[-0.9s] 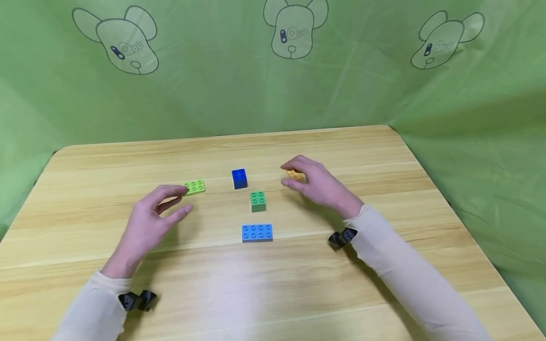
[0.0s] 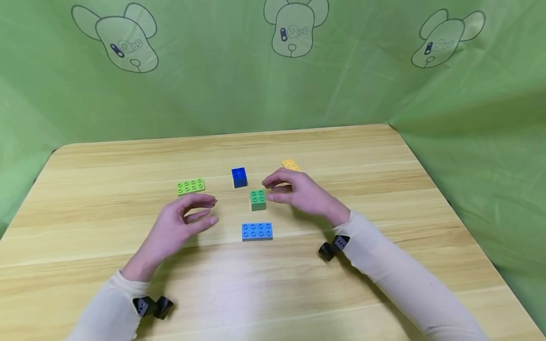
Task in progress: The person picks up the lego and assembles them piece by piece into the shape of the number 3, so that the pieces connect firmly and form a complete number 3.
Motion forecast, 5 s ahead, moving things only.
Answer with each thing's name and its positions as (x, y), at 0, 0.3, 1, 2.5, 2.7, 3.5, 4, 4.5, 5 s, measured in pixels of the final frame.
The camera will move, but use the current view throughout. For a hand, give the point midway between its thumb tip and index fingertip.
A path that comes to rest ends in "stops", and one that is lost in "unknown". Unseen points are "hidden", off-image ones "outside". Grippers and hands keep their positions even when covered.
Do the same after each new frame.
green 2x2 lego brick: (258, 200) (258, 200) (258, 200) (257, 199) (258, 199) (260, 208) (262, 216) (264, 220) (263, 221)
left hand: (230, 209) (240, 214) (257, 221) (264, 230) stops
right hand: (279, 190) (274, 192) (271, 195) (269, 197) (269, 196) (271, 206) (273, 214) (274, 218) (275, 221)

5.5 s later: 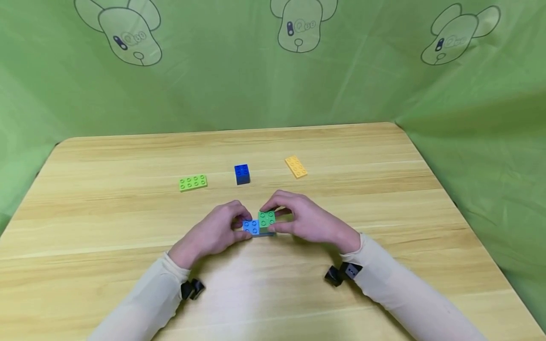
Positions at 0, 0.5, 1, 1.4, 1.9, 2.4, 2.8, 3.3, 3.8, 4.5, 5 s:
left hand: (266, 228) (265, 228) (265, 228) (265, 228) (265, 229) (265, 229) (262, 223) (234, 196) (209, 178) (202, 179) (204, 182)

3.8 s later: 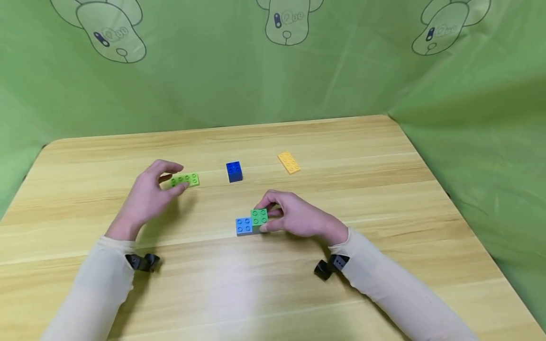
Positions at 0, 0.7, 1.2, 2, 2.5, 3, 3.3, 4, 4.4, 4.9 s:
left hand: (200, 177) (192, 178) (195, 181) (196, 184) (193, 183) (192, 182) (188, 180) (192, 184) (198, 186) (200, 188)

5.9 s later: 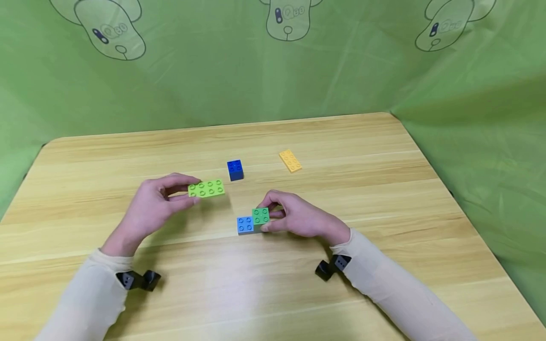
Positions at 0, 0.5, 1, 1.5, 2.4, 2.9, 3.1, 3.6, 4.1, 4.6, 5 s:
lime green 2x4 lego plate: (206, 189) (215, 192) (223, 196) (235, 199) (250, 207) (252, 211) stops
left hand: (215, 192) (222, 195) (229, 198) (243, 201) (257, 209) (260, 212) (259, 214) stops

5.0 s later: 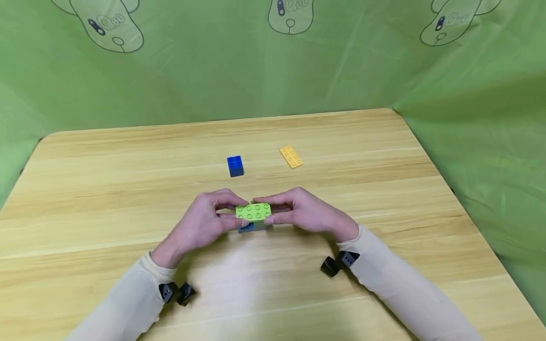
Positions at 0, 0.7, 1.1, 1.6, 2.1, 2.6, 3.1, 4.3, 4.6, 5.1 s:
left hand: (262, 214) (261, 215) (261, 215) (261, 215) (252, 198) (236, 171) (242, 156) (250, 162) stops

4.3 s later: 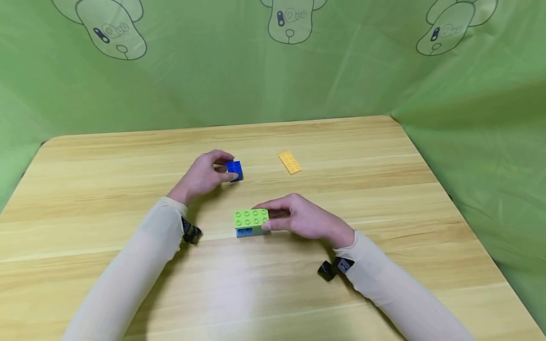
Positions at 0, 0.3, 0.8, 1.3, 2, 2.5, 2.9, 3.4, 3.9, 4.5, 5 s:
dark blue 2x2 lego brick: (235, 170) (234, 170) (235, 171) (234, 169) (230, 171) (232, 173) (236, 176) (245, 181) (251, 189) (256, 197) (258, 203)
left hand: (249, 167) (250, 168) (249, 170) (249, 168) (246, 170) (247, 172) (253, 176) (262, 182) (268, 191) (273, 198) (274, 206)

